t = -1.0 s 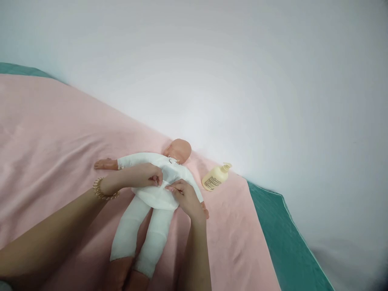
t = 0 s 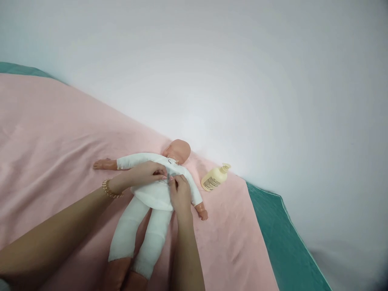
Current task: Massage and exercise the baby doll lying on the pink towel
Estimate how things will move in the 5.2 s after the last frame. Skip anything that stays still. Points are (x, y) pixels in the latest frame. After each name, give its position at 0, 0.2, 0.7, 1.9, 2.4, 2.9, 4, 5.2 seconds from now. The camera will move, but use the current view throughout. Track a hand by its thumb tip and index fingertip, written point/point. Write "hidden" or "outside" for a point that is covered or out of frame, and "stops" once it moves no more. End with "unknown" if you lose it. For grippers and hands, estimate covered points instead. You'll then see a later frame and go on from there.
left hand: (167, 175)/(165, 179) (168, 167)/(165, 171) (168, 167)/(167, 168) (167, 168)/(168, 166) (158, 187)/(158, 189) (152, 201)/(155, 198) (158, 184)/(158, 186) (169, 170)/(168, 169)
right hand: (172, 177)/(169, 183) (177, 174)/(175, 172) (172, 173)/(170, 170) (170, 174)/(172, 165) (166, 193)/(160, 197) (159, 199)/(157, 207) (167, 187)/(162, 188) (172, 173)/(169, 173)

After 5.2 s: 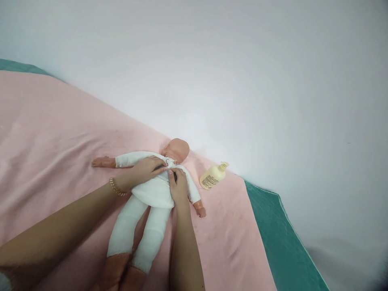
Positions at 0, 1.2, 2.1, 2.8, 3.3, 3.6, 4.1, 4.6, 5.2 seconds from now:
right hand: (171, 171)/(168, 171) (170, 171)/(170, 164) (160, 200)/(153, 204) (163, 193)/(155, 197) (167, 187)/(159, 188) (170, 183)/(163, 184) (175, 174)/(170, 175) (171, 171)/(168, 170) (170, 172)/(169, 166)

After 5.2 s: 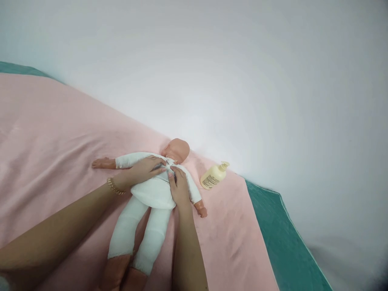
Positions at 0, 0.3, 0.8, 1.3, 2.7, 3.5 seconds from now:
left hand: (166, 168)/(166, 166) (166, 168)/(166, 165) (164, 169)/(166, 164) (148, 196)/(152, 199) (154, 179)/(157, 183) (164, 165)/(166, 164)
right hand: (170, 172)/(170, 166) (170, 172)/(170, 164) (174, 176)/(171, 170) (158, 201)/(150, 205) (166, 184)/(160, 186) (172, 174)/(171, 167)

